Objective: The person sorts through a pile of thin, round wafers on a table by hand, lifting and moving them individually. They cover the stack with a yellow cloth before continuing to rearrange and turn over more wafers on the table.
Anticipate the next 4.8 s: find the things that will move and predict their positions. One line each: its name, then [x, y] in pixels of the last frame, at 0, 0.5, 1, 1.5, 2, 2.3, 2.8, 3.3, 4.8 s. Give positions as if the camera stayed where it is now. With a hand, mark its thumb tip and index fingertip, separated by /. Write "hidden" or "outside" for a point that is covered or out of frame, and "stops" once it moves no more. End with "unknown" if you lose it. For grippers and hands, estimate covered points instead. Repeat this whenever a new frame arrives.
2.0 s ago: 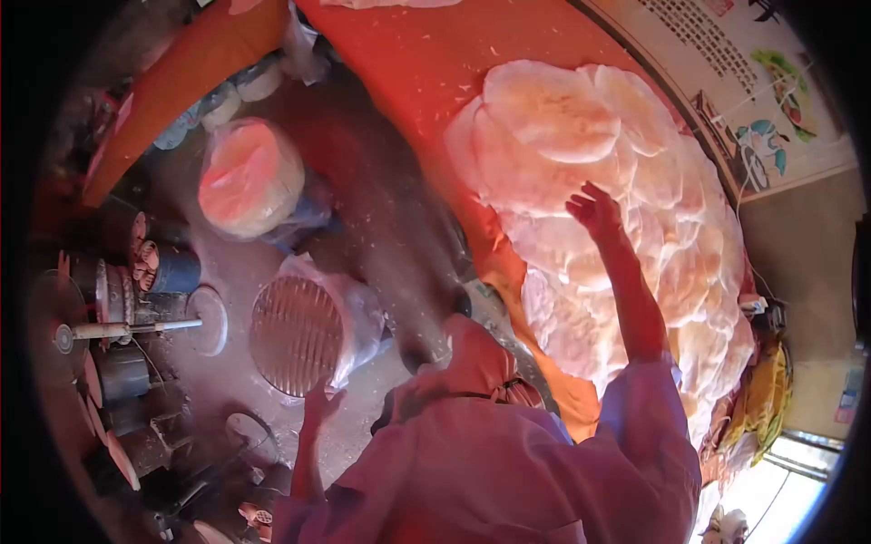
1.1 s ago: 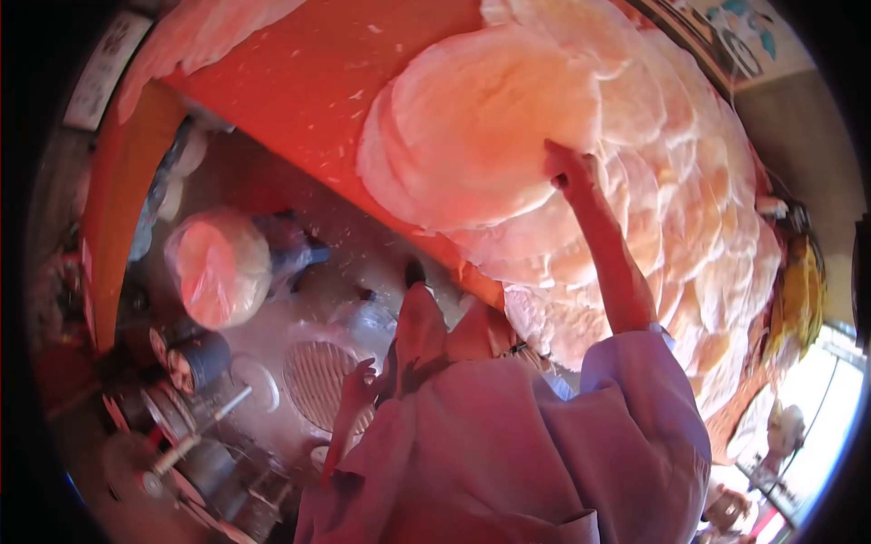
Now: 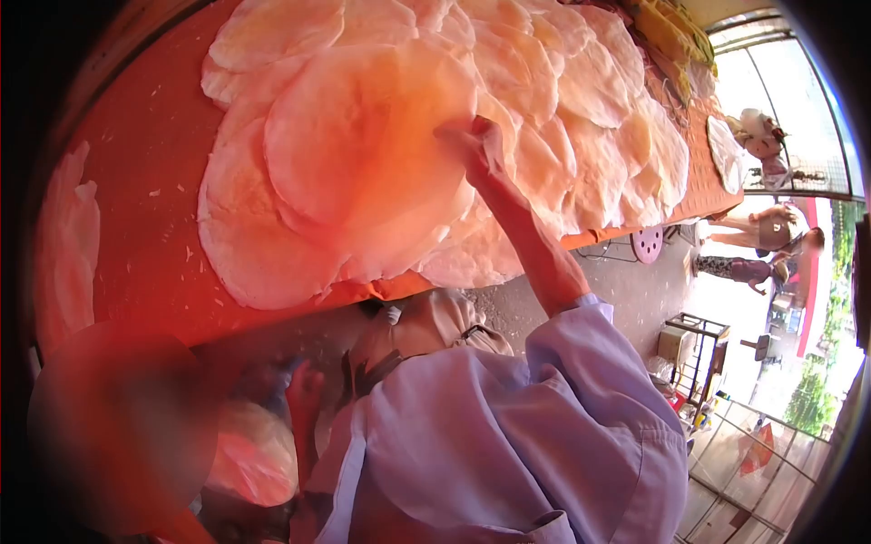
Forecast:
thin round wafer: [370, 143] [593, 79] [613, 98] [613, 98] [613, 98] hidden hidden hidden hidden
thin round wafer: [592, 177] [592, 177] [592, 177] [598, 179] [669, 176] [653, 96] [607, 87] [607, 87] hidden
thin round wafer: hidden hidden hidden hidden hidden [619, 156] [619, 156] [649, 173] [569, 94]
thin round wafer: hidden hidden hidden hidden hidden [678, 157] [678, 157] hidden [667, 138]
left hand: [320, 377]/[309, 363] [384, 323]/[374, 299] [430, 284]/[427, 261] [422, 265]/[419, 231] [432, 258]/[427, 217] [445, 247]/[448, 207] [487, 231]/[470, 200] [480, 230]/[465, 202] [478, 230]/[467, 200]
right hand: [441, 130]/[442, 131] [660, 114]/[659, 120] [632, 174]/[644, 178] [624, 174]/[625, 182] [717, 145]/[720, 134] [746, 88]/[747, 86] [656, 143]/[658, 156] [692, 155]/[689, 159] [690, 155]/[691, 159]

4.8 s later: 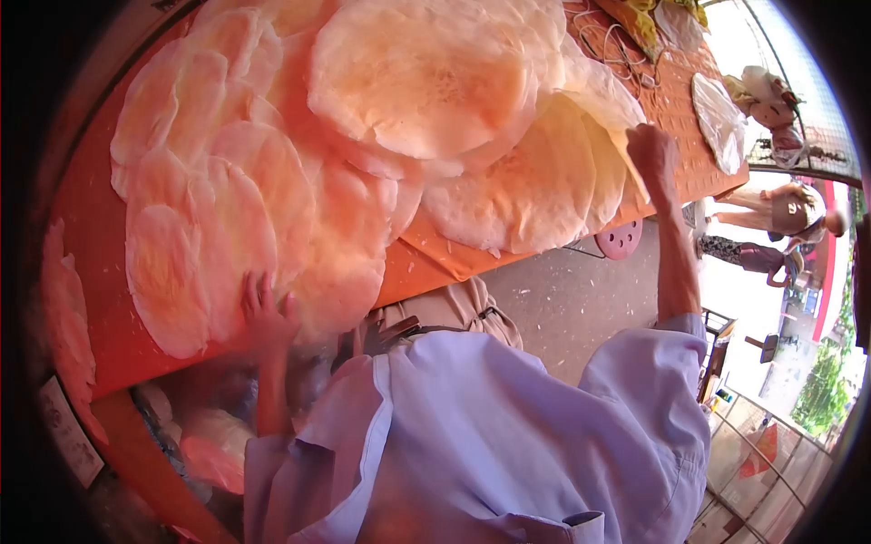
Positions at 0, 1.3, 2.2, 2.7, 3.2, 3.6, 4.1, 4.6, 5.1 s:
thin round wafer: [602, 109] [390, 86] [390, 86] hidden hidden hidden hidden hidden hidden
thin round wafer: [510, 190] [532, 178] [582, 79] [459, 92] [459, 92] [459, 92] [459, 92] [459, 92] hidden
thin round wafer: [269, 190] [269, 190] [269, 190] [248, 196] [284, 214] [260, 219] [285, 253] [235, 216] [455, 93]
left hand: [287, 295]/[265, 270] [287, 292]/[267, 272] [287, 279]/[266, 250] [223, 286]/[219, 274] [255, 305]/[253, 291] [254, 312]/[251, 299] [352, 313]/[321, 280] [230, 312]/[237, 275] [593, 152]/[563, 79]
right hand: [632, 132]/[637, 138] [624, 188]/[611, 187] outside [513, 164]/[513, 162] [365, 224]/[377, 207] [345, 225]/[347, 219] [355, 209]/[341, 216] [262, 306]/[244, 240] [661, 109]/[593, 75]

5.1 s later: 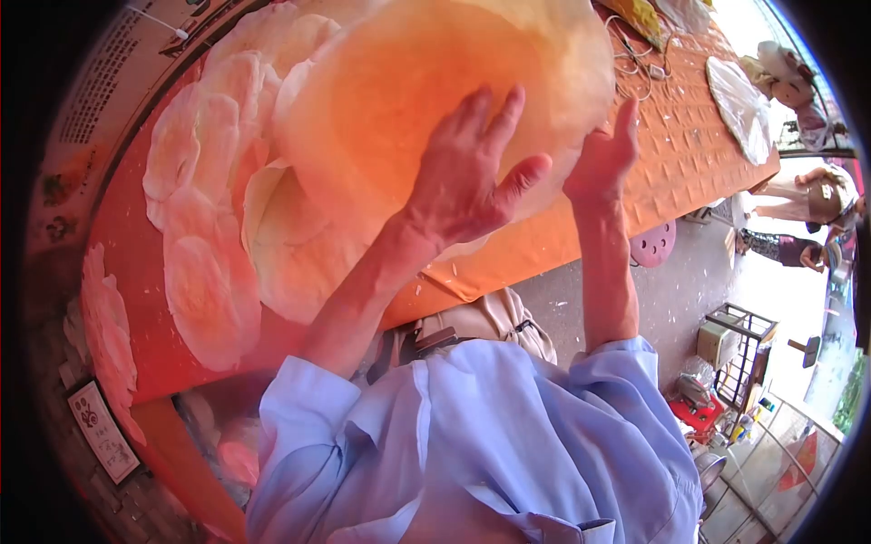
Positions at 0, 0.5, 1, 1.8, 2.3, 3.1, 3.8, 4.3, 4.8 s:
thin round wafer: [442, 116] [443, 139] [440, 149] [440, 149] [440, 149] hidden hidden hidden hidden
thin round wafer: hidden outside outside [532, 8] [507, 77] [507, 77] hidden hidden hidden
thin round wafer: [297, 245] [297, 245] [297, 245] [311, 244] [240, 183] [398, 124] stops
left hand: [550, 165]/[515, 89] [460, 199]/[451, 152] [461, 190]/[449, 150] [315, 214]/[291, 187] [207, 195]/[200, 192] [414, 242]/[405, 211] [224, 238]/[197, 233] [222, 260]/[198, 249] [206, 282]/[197, 275]
right hand: [641, 99]/[564, 75] [587, 47]/[587, 53] outside/[544, 2] outside [579, 177]/[604, 160] stops

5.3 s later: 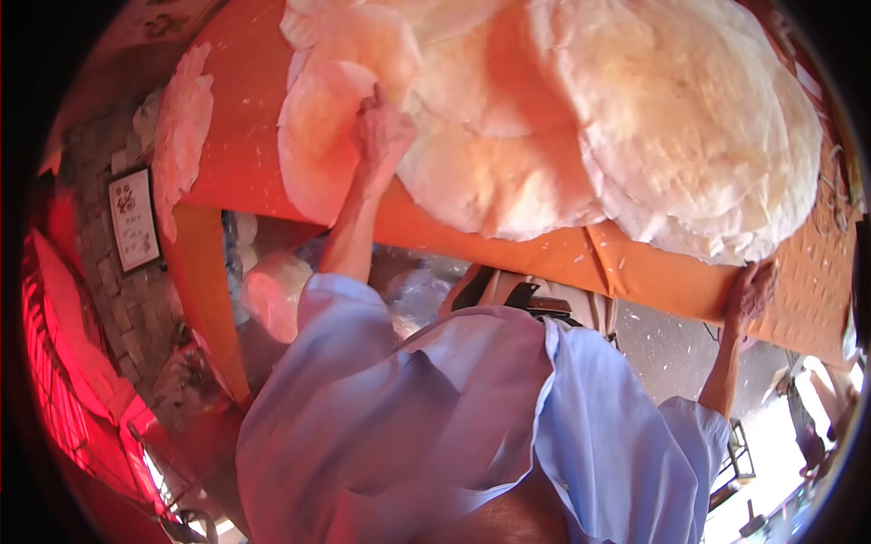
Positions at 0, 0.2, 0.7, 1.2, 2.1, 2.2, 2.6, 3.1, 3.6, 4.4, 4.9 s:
thin round wafer: [329, 139] [331, 112] [371, 8] [733, 112] [720, 98] [720, 98] [720, 98] [720, 98] hidden hidden hidden
thin round wafer: hidden hidden hidden outside outside outside outside outside [682, 73] [675, 87] [675, 87]
thin round wafer: hidden hidden hidden hidden hidden hidden hidden outside outside outside [471, 67]
thin round wafer: hidden hidden hidden [349, 79] [349, 79] [349, 79] [349, 79] [349, 79] [349, 79] [341, 87] [373, 114]
left hand: [399, 116]/[372, 87] [338, 114]/[337, 90] unknown
right hand: [755, 260]/[776, 263] [755, 262]/[776, 264] [758, 264]/[779, 268] [756, 264]/[780, 265] [755, 271]/[776, 267] [756, 271]/[776, 268] [755, 271]/[776, 267] [756, 268]/[778, 264] [755, 266]/[777, 265] [753, 270]/[777, 268] [721, 236]/[715, 220]

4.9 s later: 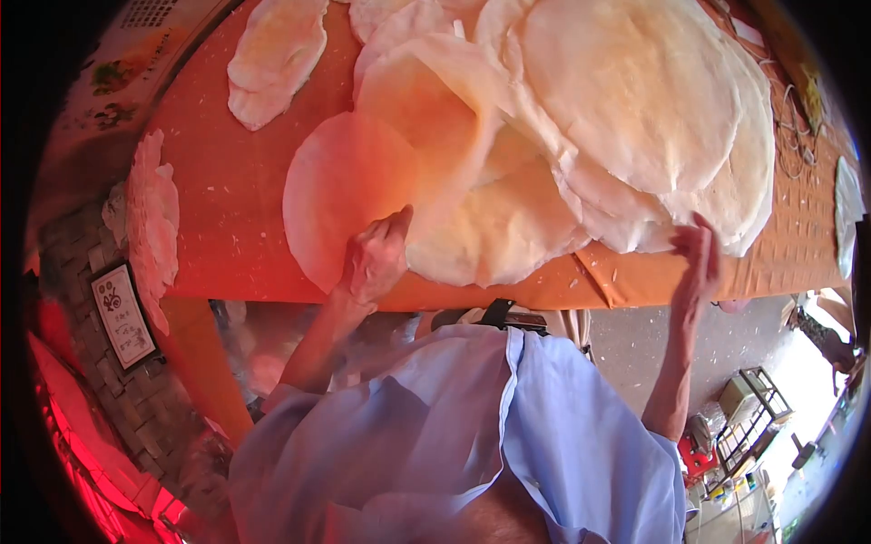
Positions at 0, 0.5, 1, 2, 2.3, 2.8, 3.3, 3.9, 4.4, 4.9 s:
thin round wafer: [429, 122] [488, 134] [576, 85] [576, 85] [576, 85] [576, 85] hidden hidden hidden hidden
thin round wafer: [347, 197] [335, 210] [402, 183] [688, 113] [688, 113] [688, 113] [688, 113] hidden hidden hidden
thin round wafer: [436, 114] [436, 114] [436, 114] [436, 114] [436, 114] [382, 102] hidden [638, 153] stops
thin round wafer: [490, 224] [490, 224] [490, 224] [490, 224] [424, 227] [382, 227] [364, 214] [326, 236] [289, 257] [680, 63]
left hand: [397, 236]/[406, 209] [367, 246]/[367, 216] [424, 224]/[435, 189] [363, 159]/[348, 149] [360, 160]/[360, 148] [324, 187]/[327, 158] [298, 255]/[308, 238] [273, 286]/[283, 256] [203, 274]/[204, 219] [421, 165]/[401, 138]
right hand: [702, 231]/[693, 214] [577, 142]/[576, 103] [671, 205]/[683, 175] [674, 195]/[702, 182] [464, 198]/[469, 162] [430, 169]/[417, 159] unknown

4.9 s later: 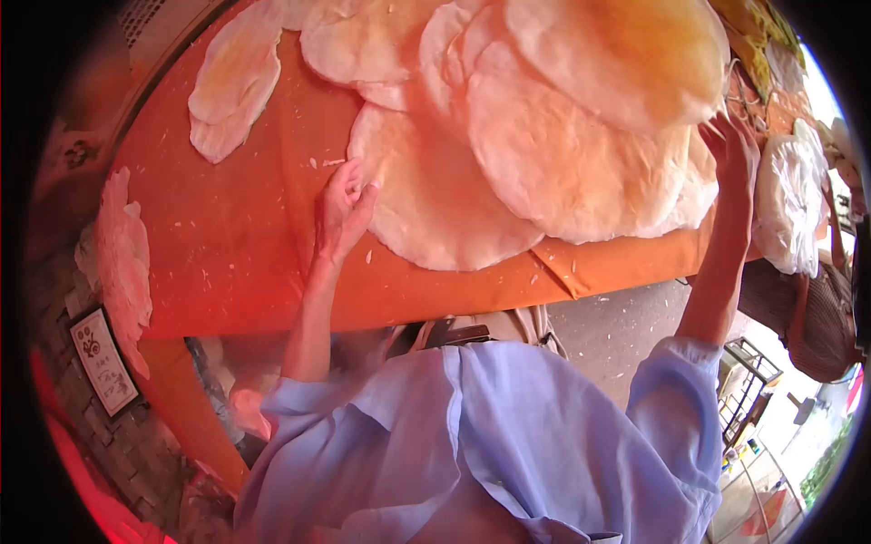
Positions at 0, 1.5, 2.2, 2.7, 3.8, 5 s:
thin round wafer: [442, 184] [374, 233] [639, 163] [613, 133] [613, 133] hidden
thin round wafer: [365, 38] [365, 38] [365, 38] [365, 38] [341, 35] [526, 83]
left hand: [373, 182]/[354, 158] [310, 269]/[314, 253] [275, 199]/[257, 182] [273, 191]/[253, 178] stops
right hand: [720, 115]/[720, 109] [444, 246]/[455, 244] [676, 210]/[728, 214] [439, 91]/[458, 56] [354, 82]/[352, 77] [514, 215]/[529, 201]

